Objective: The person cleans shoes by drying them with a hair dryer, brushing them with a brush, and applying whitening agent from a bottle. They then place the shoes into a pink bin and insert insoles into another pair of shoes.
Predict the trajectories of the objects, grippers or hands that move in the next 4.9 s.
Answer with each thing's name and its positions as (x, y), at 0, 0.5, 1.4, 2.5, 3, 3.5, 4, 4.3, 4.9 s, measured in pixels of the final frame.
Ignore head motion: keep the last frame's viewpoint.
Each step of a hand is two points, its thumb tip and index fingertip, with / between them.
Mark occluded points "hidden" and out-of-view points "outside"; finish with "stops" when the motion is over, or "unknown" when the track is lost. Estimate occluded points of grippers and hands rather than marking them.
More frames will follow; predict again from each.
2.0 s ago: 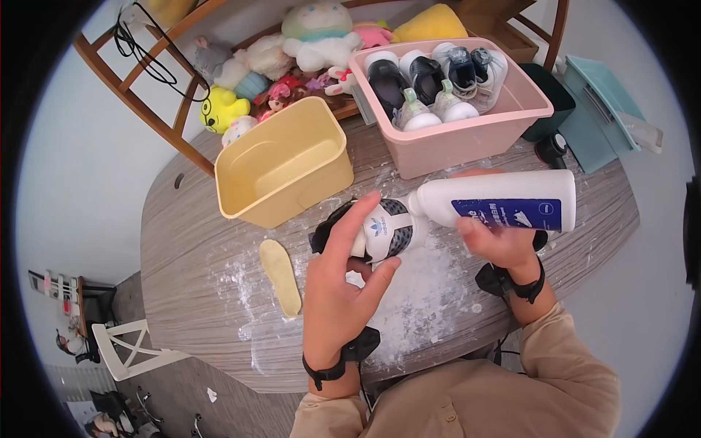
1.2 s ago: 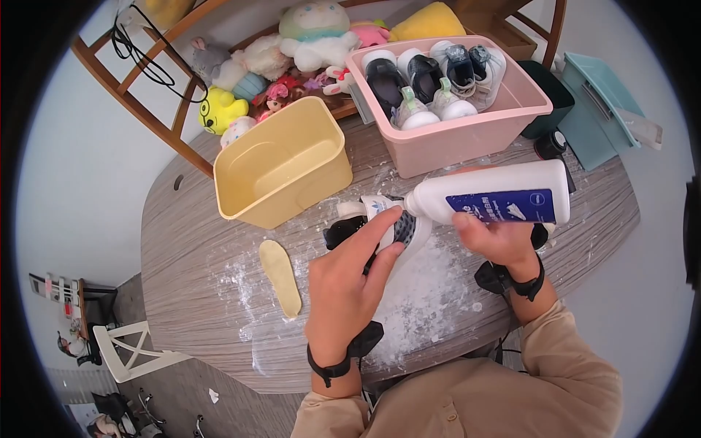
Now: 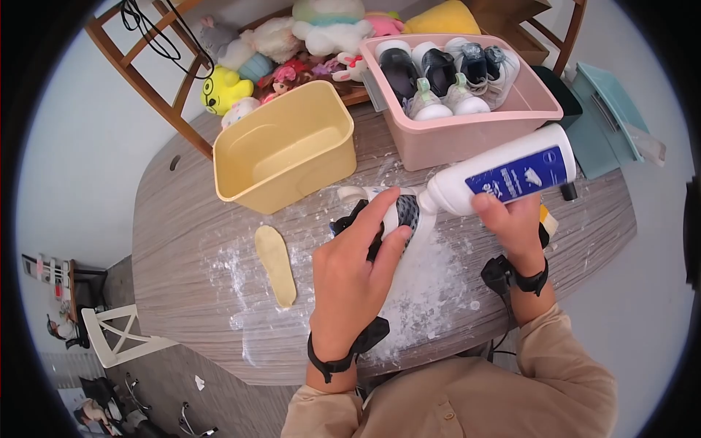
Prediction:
black and white mesh child's sneaker: (392, 224) (383, 248) (362, 232) (358, 229) (375, 239) (384, 221) (396, 213) stops
white whitening agent bottle with blue label: (499, 172) (482, 230) (462, 279) (461, 285) (478, 255) (500, 208) (502, 157) stops
left hand: (399, 232)/(388, 193) (383, 219)/(366, 188) (349, 210)/(337, 186) (343, 210)/(331, 186) (366, 214)/(357, 192) (394, 229)/(393, 209) (405, 237)/(413, 223) (403, 235)/(408, 219) (399, 230)/(399, 212)
right hand: (469, 200)/(474, 164) (444, 244)/(436, 198) (426, 291)/(420, 249) (428, 296)/(421, 255) (437, 265)/(435, 219) (450, 225)/(460, 179) (478, 174)/(478, 153) (481, 166)/(474, 151) (477, 169)/(472, 154)

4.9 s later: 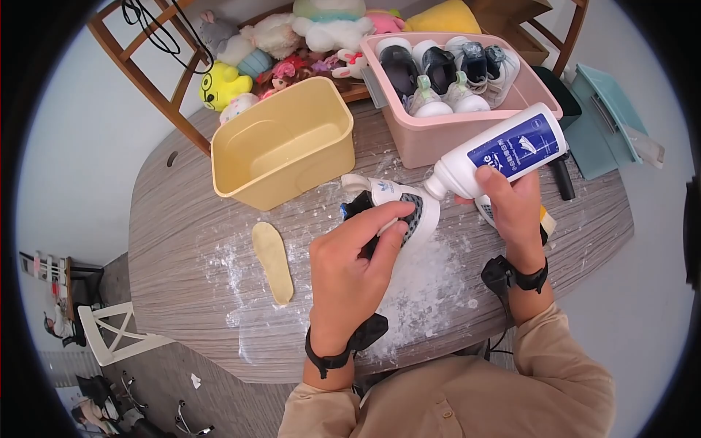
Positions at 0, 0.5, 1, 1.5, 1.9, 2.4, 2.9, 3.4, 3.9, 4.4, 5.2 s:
black and white mesh child's sneaker: (392, 210) (379, 209) (378, 209) (384, 208) (377, 207) (379, 238) (369, 222) (345, 206) (342, 194) (364, 182) (368, 227)
white whitening agent bottle with blue label: (498, 153) (497, 160) (497, 157) (497, 159) (499, 181) (482, 225) (472, 252) (462, 276) (485, 164) (454, 166) (475, 164)
left hand: (400, 227)/(400, 208) (388, 222)/(388, 203) (392, 224)/(391, 203) (396, 225)/(393, 206) (389, 219)/(386, 197) (375, 211)/(360, 183) (359, 208)/(333, 170) (331, 204)/(299, 168) (324, 206)/(275, 167) (340, 200)/(290, 160) (381, 218)/(371, 196)
right hand: (478, 166)/(473, 151) (473, 177)/(476, 154) (478, 170)/(478, 144) (476, 173)/(478, 148) (463, 208)/(471, 170) (436, 241)/(439, 195) (431, 265)/(427, 221) (430, 278)/(420, 242) (469, 179)/(449, 135) (439, 176)/(417, 173) (460, 178)/(456, 164)

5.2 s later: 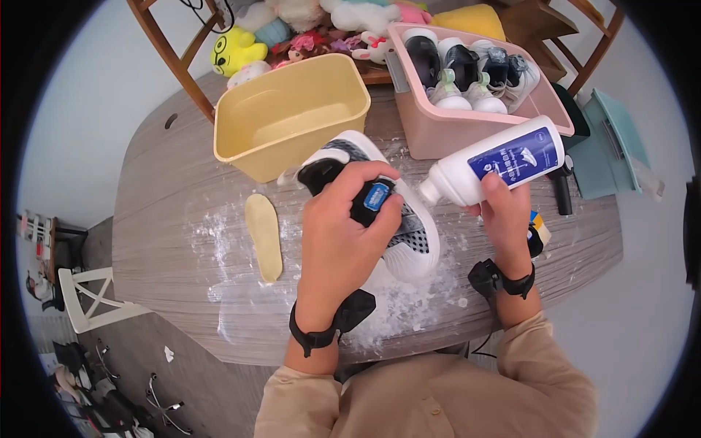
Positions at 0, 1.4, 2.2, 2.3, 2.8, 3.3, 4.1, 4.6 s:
black and white mesh child's sneaker: (381, 208) (374, 211) (365, 208) (366, 208) (371, 211) (392, 224) (390, 228) (384, 224)
white whitening agent bottle with blue label: (495, 162) (492, 219) (496, 239) (498, 239) (496, 230) (493, 195) stops
left hand: (396, 201)/(389, 176) (371, 187)/(362, 156) (354, 181)/(346, 150) (354, 181)/(347, 152) (363, 187)/(359, 154) (397, 206)/(400, 172) (399, 210)/(402, 177) (395, 206)/(400, 173)
right hand: (480, 173)/(474, 159) (456, 252)/(452, 206) (449, 264)/(450, 223) (449, 263)/(452, 221) (452, 261)/(451, 210) (458, 220)/(464, 176) (464, 217)/(475, 170) (469, 216)/(478, 175)

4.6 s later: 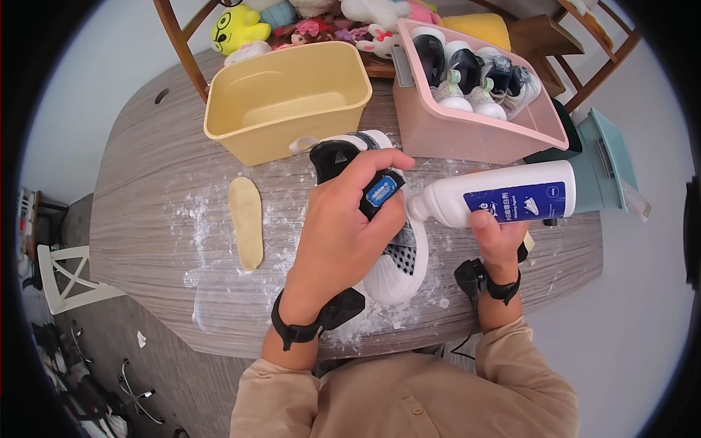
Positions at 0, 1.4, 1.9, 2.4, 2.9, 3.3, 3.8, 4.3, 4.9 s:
black and white mesh child's sneaker: (381, 217) (360, 200) (372, 194) (376, 194) (379, 186) (370, 186) (365, 190) (367, 191) (363, 185)
white whitening agent bottle with blue label: (495, 196) (510, 259) (521, 207) (516, 192) (525, 184) (516, 178) (508, 172) (515, 183) (520, 204)
left hand: (393, 199)/(402, 166) (353, 156)/(342, 127) (392, 208)/(358, 111) (392, 225)/(382, 131) (395, 220)/(374, 99) (378, 220)/(398, 163) (390, 203)/(388, 160) (387, 192)/(385, 156) (370, 177)/(360, 146)
right hand: (467, 216)/(478, 177) (458, 277)/(463, 231) (494, 235)/(494, 180) (491, 209)/(505, 164) (499, 197)/(512, 157) (496, 191)/(504, 154) (490, 184)/(493, 162) (489, 200)/(501, 157) (490, 227)/(498, 174)

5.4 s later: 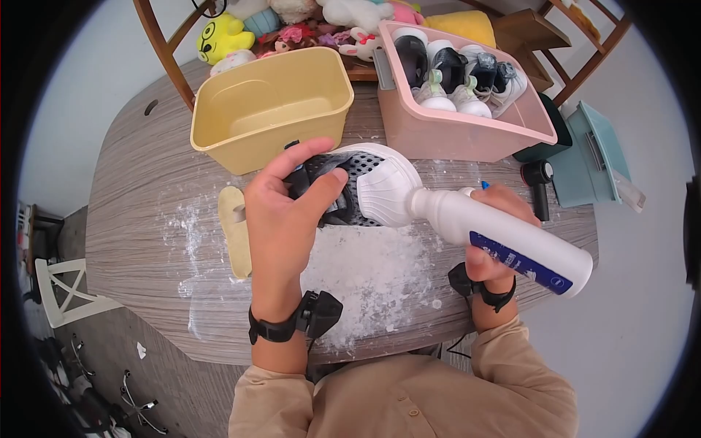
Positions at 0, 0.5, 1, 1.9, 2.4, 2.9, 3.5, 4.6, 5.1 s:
black and white mesh child's sneaker: (350, 186) (349, 180) (346, 174) (350, 181) (356, 184) (348, 188) (351, 195) (341, 189) (333, 183)
white whitening agent bottle with blue label: (504, 238) (493, 254) (490, 253) (501, 250) (517, 240) (527, 216) (511, 191) (501, 180) (497, 194)
left hand: (340, 174)/(329, 143) (330, 163)/(325, 138) (322, 156)/(321, 130) (336, 167)/(329, 137) (344, 176)/(337, 140) (354, 191)/(347, 145) (366, 201)/(367, 161) (371, 203)/(359, 146) (377, 207)/(366, 139)
right hand: (451, 250)/(468, 194) (440, 264)/(464, 210) (440, 268)/(470, 208) (446, 270)/(484, 205) (474, 271)/(495, 193) (506, 241)/(502, 173) (490, 207)/(506, 161) (475, 187)/(490, 160) (452, 198)/(474, 153)

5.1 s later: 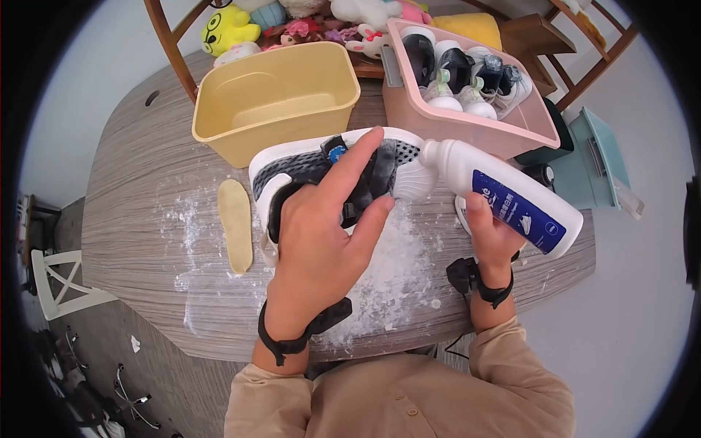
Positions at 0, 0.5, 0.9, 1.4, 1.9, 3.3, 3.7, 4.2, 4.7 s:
white whitening agent bottle with blue label: (504, 195) (487, 212) (472, 215) (500, 184) (503, 161) (507, 198) (463, 219) (466, 218) (473, 214)
left hand: (385, 203)/(378, 134) (384, 199)/(372, 132) (381, 194)/(361, 129) (375, 195)/(359, 133) (377, 193)/(360, 130) (362, 188)/(344, 126) (366, 189)/(348, 125) (368, 185)/(350, 124) (370, 184)/(344, 123)
right hand: (460, 197)/(482, 154) (431, 215)/(456, 168) (420, 219)/(446, 170) (466, 187)/(480, 159) (493, 164)/(487, 140) (455, 209)/(482, 156) (416, 226)/(439, 172) (417, 213)/(440, 166) (425, 207)/(451, 164)

